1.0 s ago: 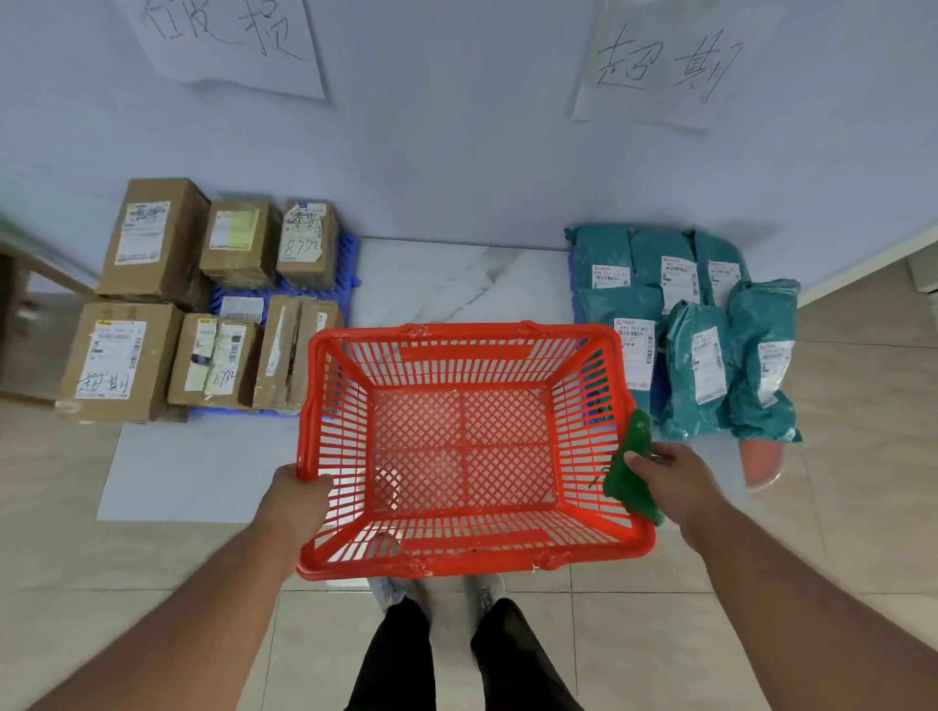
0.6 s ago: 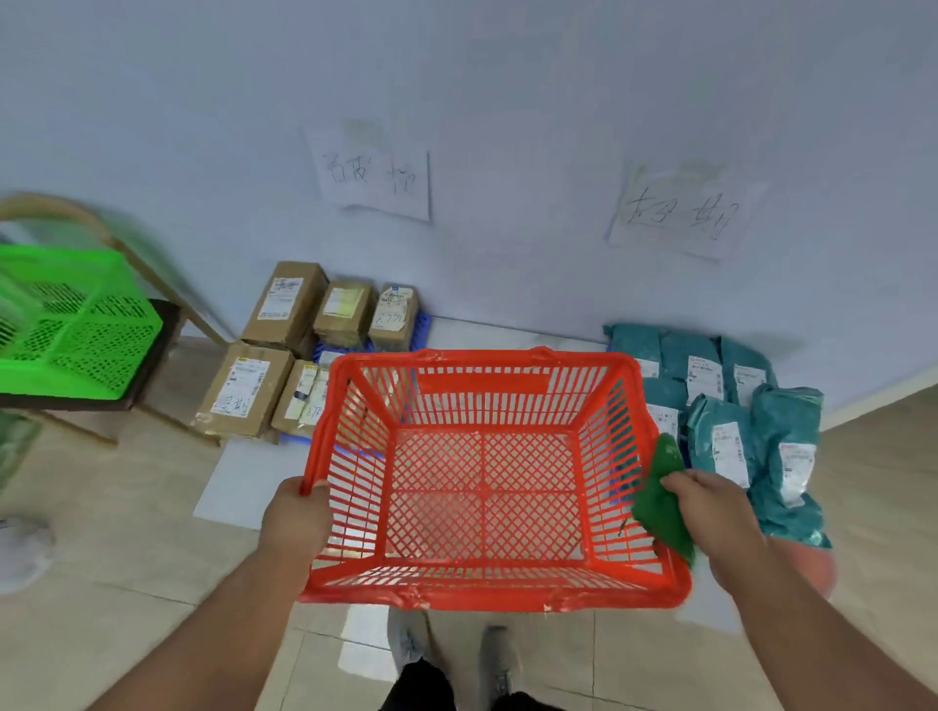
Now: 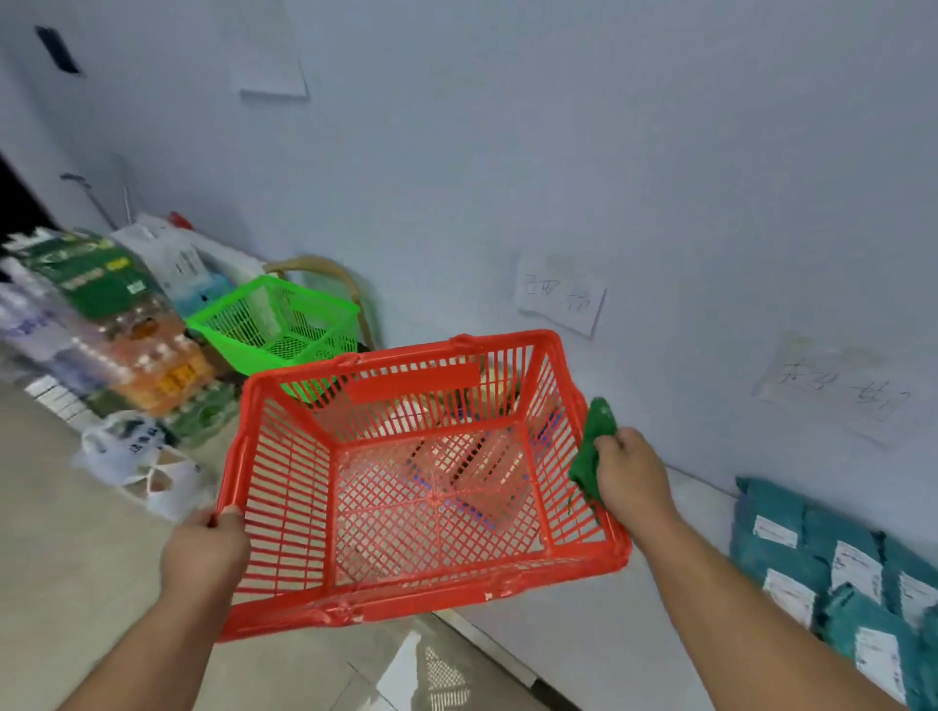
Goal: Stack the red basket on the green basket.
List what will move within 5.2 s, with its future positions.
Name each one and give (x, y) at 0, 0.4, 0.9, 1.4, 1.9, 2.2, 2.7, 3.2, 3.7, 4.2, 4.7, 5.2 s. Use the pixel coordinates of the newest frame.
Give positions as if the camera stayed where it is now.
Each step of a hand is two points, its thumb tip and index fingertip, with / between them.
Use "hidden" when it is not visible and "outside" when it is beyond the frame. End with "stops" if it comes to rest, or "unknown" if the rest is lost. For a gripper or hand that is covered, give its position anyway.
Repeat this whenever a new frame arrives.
red plastic basket: (428, 484) (243, 494) (85, 494) (93, 397) (96, 321) (91, 292) (160, 255) (196, 239) (220, 251) (250, 275) (264, 302) (255, 291)
green rag: (592, 447) (404, 425) (263, 416) (247, 349) (216, 294) (199, 285) (249, 262) (271, 251) (276, 265) (304, 289) (315, 327) (319, 332)
left hand: (233, 506)/(243, 522) (14, 558)/(43, 570) outside outside outside outside (73, 241)/(82, 245) (126, 224)/(130, 226) (172, 239)/(179, 237) (202, 265)/(208, 268) (214, 291)/(218, 293) (216, 279)/(211, 273)
right hand: (605, 440)/(600, 456) (415, 411)/(406, 429) (249, 411)/(261, 424) (246, 342)/(246, 362) (220, 289)/(212, 307) (201, 278)/(195, 296) (251, 254)/(246, 270) (273, 245)/(269, 257) (279, 261)/(272, 269) (308, 285)/(302, 288) (320, 322)/(317, 325) (320, 326)/(326, 332)

